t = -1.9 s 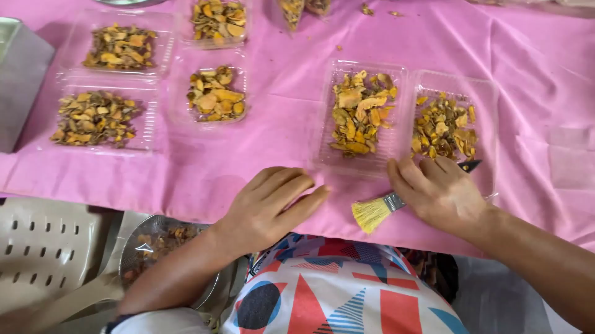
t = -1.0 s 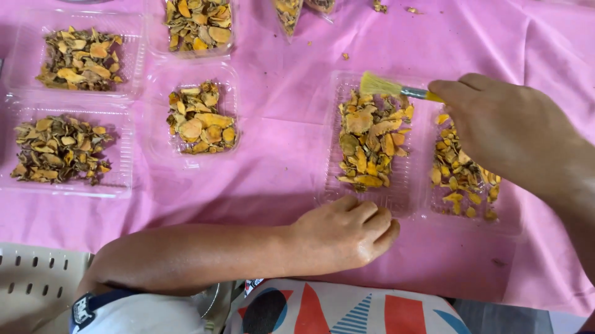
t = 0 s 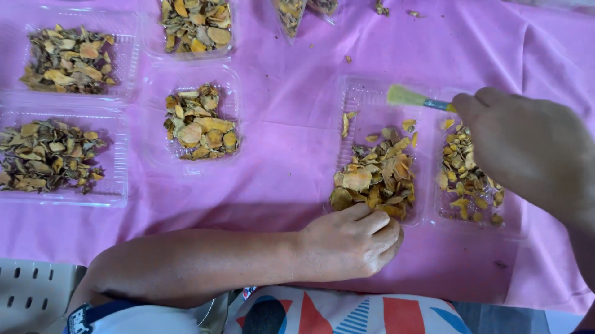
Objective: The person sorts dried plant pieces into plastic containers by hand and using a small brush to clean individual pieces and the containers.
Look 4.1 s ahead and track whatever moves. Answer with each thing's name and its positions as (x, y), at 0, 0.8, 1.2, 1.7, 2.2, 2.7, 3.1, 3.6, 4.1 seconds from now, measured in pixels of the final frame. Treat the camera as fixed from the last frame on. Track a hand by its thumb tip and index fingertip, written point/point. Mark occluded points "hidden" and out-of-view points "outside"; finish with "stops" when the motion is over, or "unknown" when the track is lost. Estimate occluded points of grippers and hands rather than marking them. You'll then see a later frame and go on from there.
yellow-handled brush: (454, 108) (446, 134) (465, 172) (466, 170) (481, 158) (501, 155) outside (560, 105) (410, 184)
left hand: (389, 238)/(394, 233) (387, 235)/(394, 232) (389, 234)/(393, 234) (388, 207)/(398, 200) (347, 190)/(351, 192) (363, 179)/(353, 188) (389, 108)/(392, 109) (386, 115)/(392, 116) (369, 113)/(382, 105)
right hand: (501, 133)/(468, 117) (494, 165)/(449, 119) (512, 188)/(469, 159) (502, 180)/(468, 158) (501, 168)/(481, 141) (526, 178)/(499, 130) outside (571, 119)/(559, 103) (438, 196)/(398, 192)

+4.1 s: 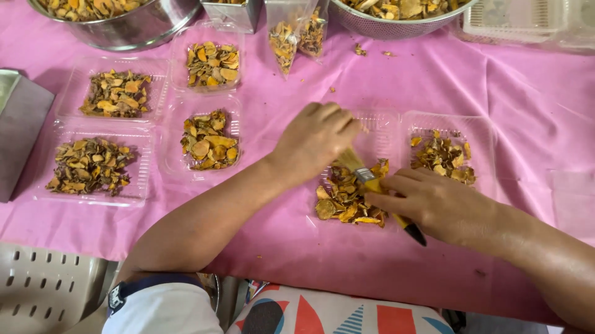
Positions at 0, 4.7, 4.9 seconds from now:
left hand: (343, 133)/(353, 125) (310, 158)/(320, 164) (312, 170)/(315, 174)

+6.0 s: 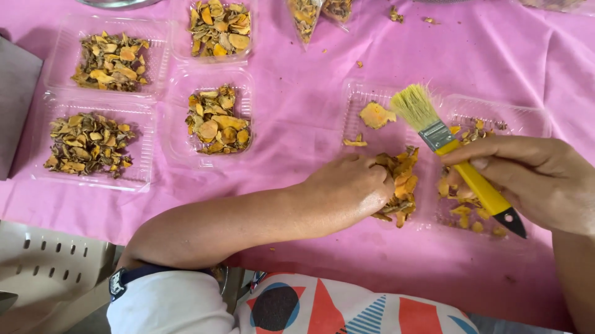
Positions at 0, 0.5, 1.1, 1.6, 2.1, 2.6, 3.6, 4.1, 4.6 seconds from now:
yellow-handled brush: (457, 160) (470, 166) (501, 149) (492, 163) (506, 126) (458, 142) (488, 134) (493, 133) (487, 128)
pair of small clear bags of dried pieces: (317, 14) (317, 14) (317, 14) (317, 14) (317, 14) (317, 14) (319, 12) (319, 11) (247, 152)
small oblong yellow dried piece: hidden hidden (383, 151) (392, 134) (372, 114) (356, 96) stops
left hand: (354, 188)/(367, 195) (352, 185)/(362, 196) (379, 141)/(391, 123) (389, 126)/(395, 104) (374, 106)/(376, 107) (345, 151)/(353, 156) unknown
right hand: (481, 165)/(450, 159) (475, 185)/(449, 166) (526, 163)/(496, 134) (491, 159)/(470, 143) (528, 119)/(500, 113) (449, 148)/(428, 131) (475, 141)/(456, 121) (480, 139)/(462, 120) (480, 132)/(463, 116)

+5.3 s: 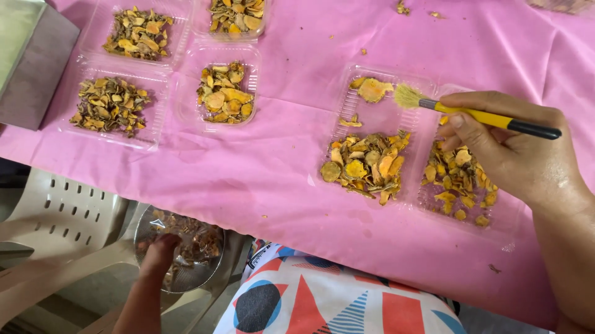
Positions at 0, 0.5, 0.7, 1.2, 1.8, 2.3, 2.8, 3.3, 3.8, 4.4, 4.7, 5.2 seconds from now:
yellow-handled brush: (470, 113) (459, 116) (458, 119) (462, 115) (479, 111) (465, 128) (463, 110) (486, 104) (488, 152) (488, 125) (473, 121) (469, 107)
curved orange dried slice: hidden hidden hidden hidden hidden hidden hidden (400, 128) (384, 97) (395, 97) stops
left hand: (177, 241)/(184, 240) (185, 243)/(187, 238) (193, 244)/(175, 238) (161, 256)/(156, 254) (180, 248)/(128, 265) (92, 218)/(113, 211) (391, 160)/(392, 164) (398, 127)/(409, 118) (377, 103)/(385, 86) (373, 72)/(379, 77) (373, 93)/(379, 87) (340, 163)/(344, 176)
right hand: (456, 118)/(445, 101) (444, 122)/(435, 105) (441, 123)/(435, 106) (444, 123)/(439, 104) (459, 117)/(453, 95) (450, 131)/(436, 123) (457, 122)/(444, 103) (470, 113)/(463, 93) (482, 146)/(464, 133) (476, 125)/(473, 107) (463, 122)/(461, 107) (452, 107)/(448, 92)

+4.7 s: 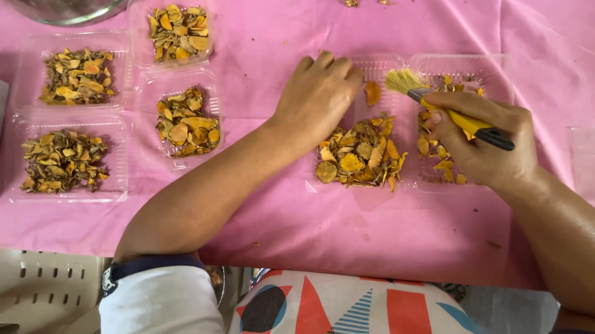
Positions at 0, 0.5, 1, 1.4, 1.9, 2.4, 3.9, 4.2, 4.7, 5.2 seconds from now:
yellow-handled brush: (446, 109) (439, 97) (472, 117) (449, 104) (437, 105) (436, 111) (453, 150) (453, 149) (463, 103) (463, 103)
small brownish dried piece: hidden hidden hidden hidden hidden hidden (353, 103) (352, 110) (340, 75) (346, 83)
left hand: (341, 94)/(346, 88) (323, 173)/(330, 186) (334, 138)/(341, 141) (344, 126)/(339, 127) (322, 135)/(356, 131) (315, 144)/(327, 158) (349, 121)/(356, 114) (349, 116)/(356, 106) (336, 80)/(344, 81) (358, 131)/(360, 136)
right hand: (437, 112)/(431, 97) (423, 101)/(416, 85) (468, 118)/(456, 101) (445, 109)/(434, 90) (432, 110)/(424, 94) (432, 115)/(423, 99) (444, 149)/(429, 128) (441, 148)/(424, 128) (453, 92)/(442, 90) (450, 93)/(437, 90)

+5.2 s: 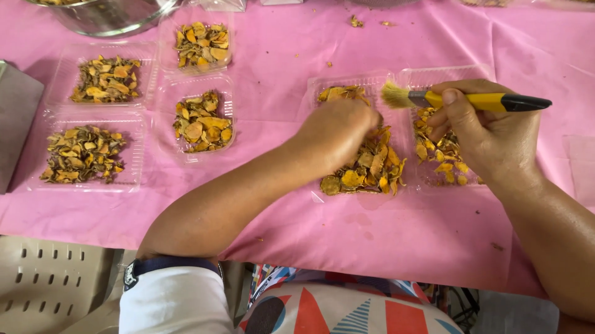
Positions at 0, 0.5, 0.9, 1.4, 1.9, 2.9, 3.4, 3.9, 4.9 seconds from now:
yellow-handled brush: (460, 100) (448, 107) (468, 101) (447, 121) (465, 98) (450, 110) (451, 114) (440, 150) (457, 103)
yellow-orange dried slice: hidden hidden (380, 136) (368, 85) (356, 71) (349, 89) (349, 89) hidden hidden
ragged brown dried slice: hidden hidden hidden hidden hidden hidden hidden (366, 130) (377, 91)
left hand: (363, 132)/(365, 137) (360, 163)/(373, 173) (370, 142)/(386, 123) (366, 96)/(372, 70) (355, 83)/(353, 86) (366, 136)/(368, 133) (339, 150)/(345, 145) (361, 130)/(362, 136) (371, 97)/(376, 93)
right hand: (449, 90)/(437, 90) (436, 100)/(426, 94) (465, 97)/(449, 91) (466, 119)/(446, 108) (489, 98)/(476, 94) (441, 103)/(432, 99) (441, 102)/(433, 99) (430, 138)/(421, 138) (481, 81)/(458, 96)

